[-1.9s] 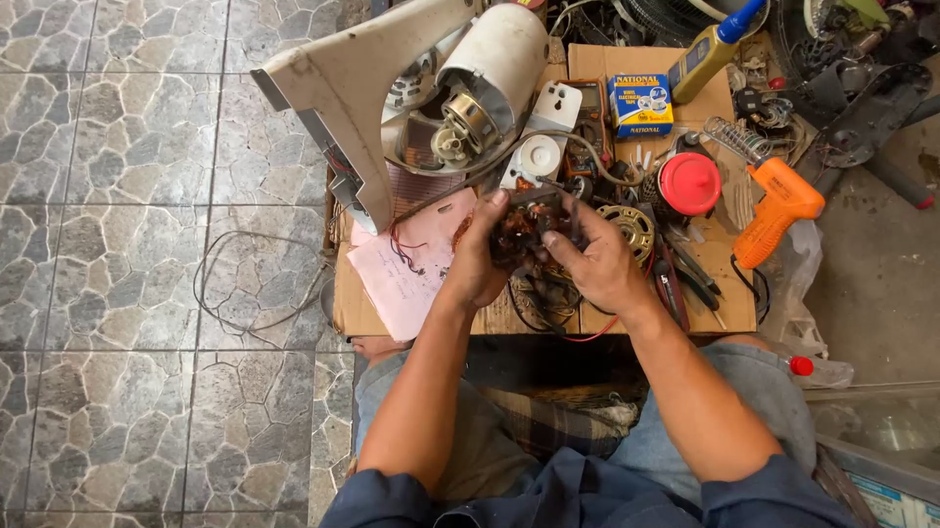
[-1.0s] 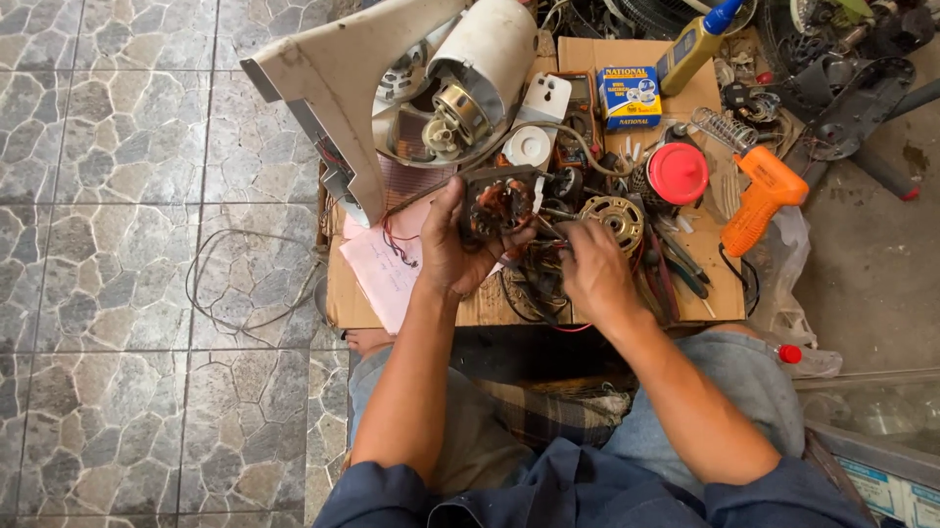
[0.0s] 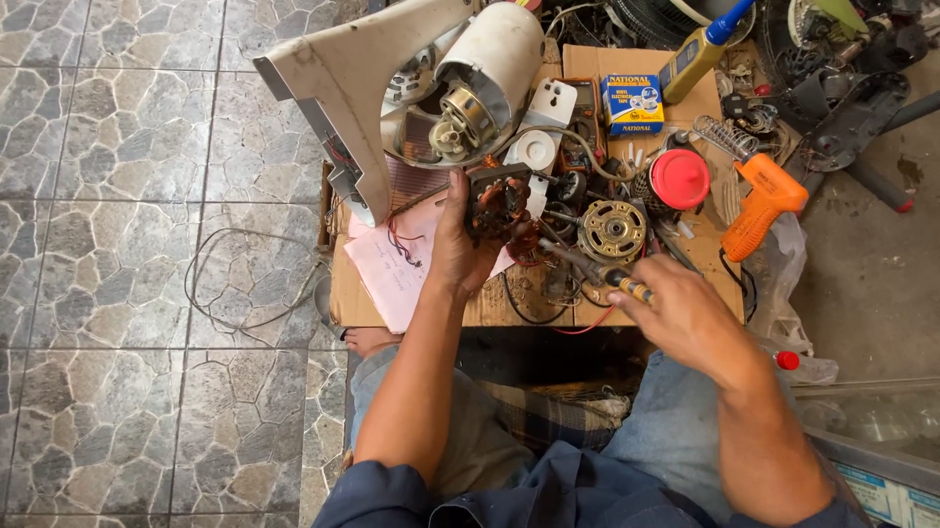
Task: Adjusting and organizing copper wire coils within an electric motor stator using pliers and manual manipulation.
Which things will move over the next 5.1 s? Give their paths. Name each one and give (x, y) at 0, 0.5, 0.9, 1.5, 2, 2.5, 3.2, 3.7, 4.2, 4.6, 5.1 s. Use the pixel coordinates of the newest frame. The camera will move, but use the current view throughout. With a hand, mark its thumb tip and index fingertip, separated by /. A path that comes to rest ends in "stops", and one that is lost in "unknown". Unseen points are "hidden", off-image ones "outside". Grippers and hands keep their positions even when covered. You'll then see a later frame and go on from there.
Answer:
motor stator with copper windings: (498, 204) (511, 208) (514, 207) (517, 207) (517, 208) (515, 208) (515, 212) (489, 207) (476, 202) (482, 221) (467, 235)
pliers with yellow and black handles: (599, 273) (570, 248) (558, 252) (561, 260) (567, 249) (561, 252) (564, 254) (604, 271) (573, 266) (573, 256) hidden
tangled bundle of copper wire: hidden hidden hidden hidden hidden hidden hidden hidden (534, 252) (541, 252) (518, 235)
left hand: (446, 173)/(496, 174) (473, 179)/(486, 181) (486, 182)/(485, 173) (488, 188)/(489, 173) (494, 187)/(488, 175) (501, 190)/(489, 178) (484, 175)/(491, 150) (427, 169)/(505, 157) (420, 174)/(488, 175) (472, 216)/(492, 208) (468, 234)/(460, 202)
right hand: (624, 296)/(635, 291) (584, 277)/(600, 262) (565, 277)/(577, 270) (585, 250)/(581, 278) (568, 275)/(580, 261) (559, 272)/(563, 295) (572, 283)/(557, 279) (606, 292)/(608, 296) (562, 285)/(581, 262) (563, 285)/(577, 261) (540, 259)/(538, 202)

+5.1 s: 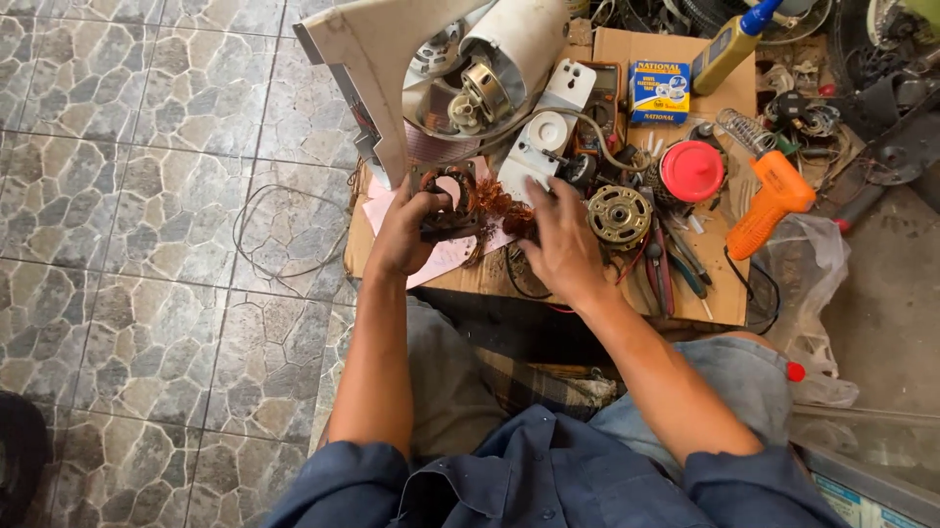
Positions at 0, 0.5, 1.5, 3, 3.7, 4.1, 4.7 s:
motor stator with copper windings: (445, 201) (427, 162) (466, 170) (463, 179) (460, 171) (500, 162) (517, 174)
tangled bundle of copper wire: (501, 208) (494, 203) (401, 174) stops
left hand: (444, 199)/(443, 169) (405, 143)/(416, 141) (422, 131)/(474, 130) (434, 165)/(487, 128) (429, 164)/(473, 120) (458, 163)/(468, 121) (468, 160)/(491, 158)
right hand: (525, 236)/(525, 177) (512, 205)/(526, 181) (456, 216)/(476, 190) (501, 202)/(494, 192) (535, 186)/(533, 170) (510, 201)/(513, 186) (536, 200)/(536, 157)

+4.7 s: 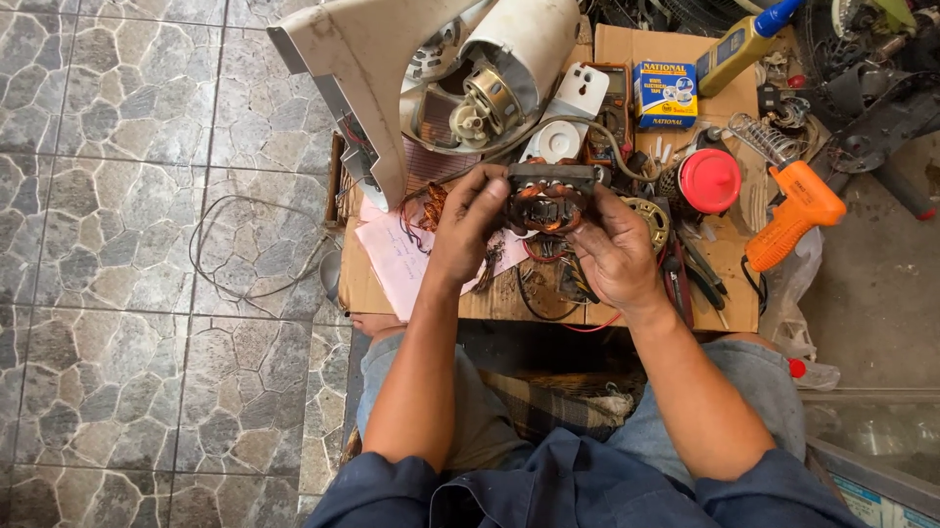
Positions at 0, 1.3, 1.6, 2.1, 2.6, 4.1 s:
motor stator with copper windings: (549, 199) (498, 197) (492, 195) (499, 202) (499, 201) (507, 208)
pliers with yellow and black handles: hidden (555, 254) (588, 234) (568, 269) (560, 265) (572, 272)
left hand: (499, 188)/(516, 181) (474, 181)/(500, 144) (469, 181)/(495, 147) (482, 178)/(493, 173) (479, 178)/(493, 160) (472, 175)/(501, 174)
right hand: (570, 227)/(569, 181) (563, 272)/(571, 239) (592, 256)/(589, 222) (551, 294)/(572, 305) (551, 285)/(568, 292) (566, 299)/(579, 310)

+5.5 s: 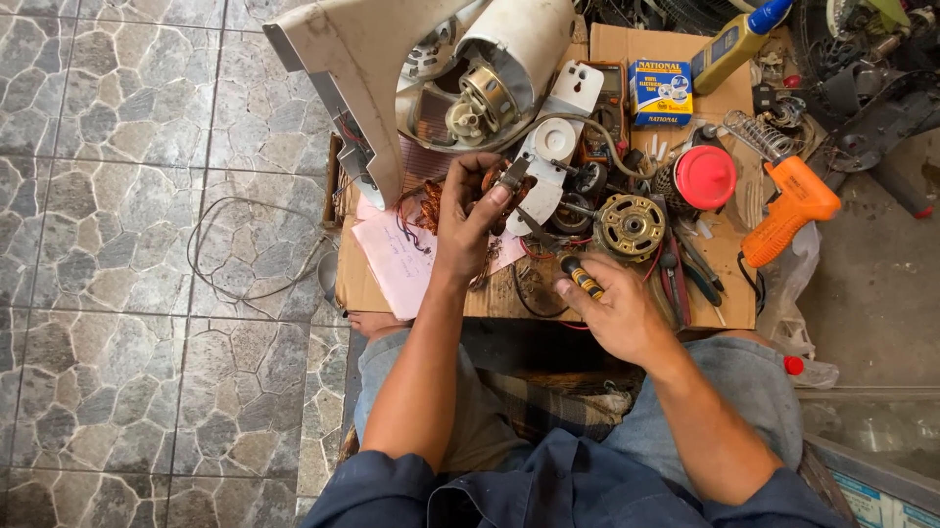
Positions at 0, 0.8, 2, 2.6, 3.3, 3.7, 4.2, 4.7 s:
pliers with yellow and black handles: (567, 261) (563, 259) (576, 262) (571, 252) (566, 252) (574, 247) (582, 245) (572, 245)
left hand: (507, 196)/(499, 159) (521, 202)/(508, 160) (487, 173)/(501, 163) (500, 183)/(511, 168) (500, 163)/(498, 160) (489, 169)/(499, 154) (498, 183)/(505, 164) (521, 189)/(516, 169)
right hand: (560, 287)/(565, 286) (558, 284)/(572, 305) (579, 293)/(587, 287) (574, 283)/(583, 277) (569, 271)/(587, 266) (576, 276)/(585, 268) (581, 273)/(596, 268) (574, 269)/(587, 273)

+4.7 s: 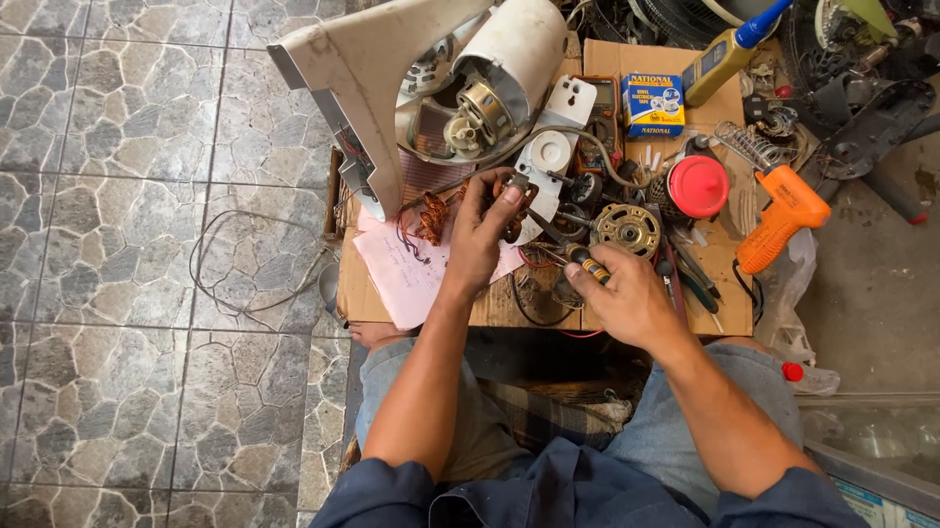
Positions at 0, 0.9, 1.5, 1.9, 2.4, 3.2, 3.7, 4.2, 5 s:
motor stator with copper windings: (513, 202) (500, 188) (507, 200) (510, 191) (513, 184) (508, 210) stops
left hand: (521, 195)/(516, 176) (471, 169)/(482, 151) (486, 180)/(478, 183) (466, 166)/(501, 169) (469, 156)/(492, 158) (493, 190)/(510, 176) (496, 189)/(496, 182) (500, 190)/(512, 177) (496, 175)/(502, 179)
right hand: (573, 274)/(586, 278) (575, 277)/(572, 287) (564, 297)/(573, 308) (550, 281)/(563, 294) (554, 276)/(569, 289) (565, 281)/(581, 286) (572, 287)/(589, 312) (567, 280)/(572, 302) (569, 276)/(586, 279)

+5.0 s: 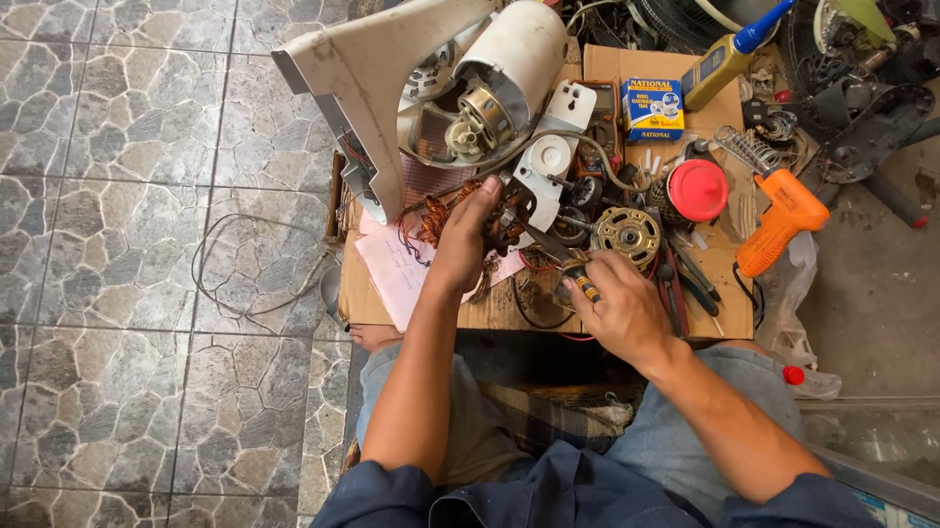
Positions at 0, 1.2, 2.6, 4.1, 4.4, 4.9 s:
pliers with yellow and black handles: (570, 263) (545, 285) (537, 261) stops
thin metal screwdriver: hidden hidden (568, 253) (533, 244) stops
left hand: (500, 179)/(504, 184) (492, 160)/(465, 166) (484, 180)/(490, 177) (500, 189)/(499, 158) (503, 188)/(501, 157) (488, 183)/(498, 155)
right hand: (571, 280)/(588, 283) (544, 311)/(559, 295) (589, 271)/(585, 249) (544, 260)/(532, 234) stops

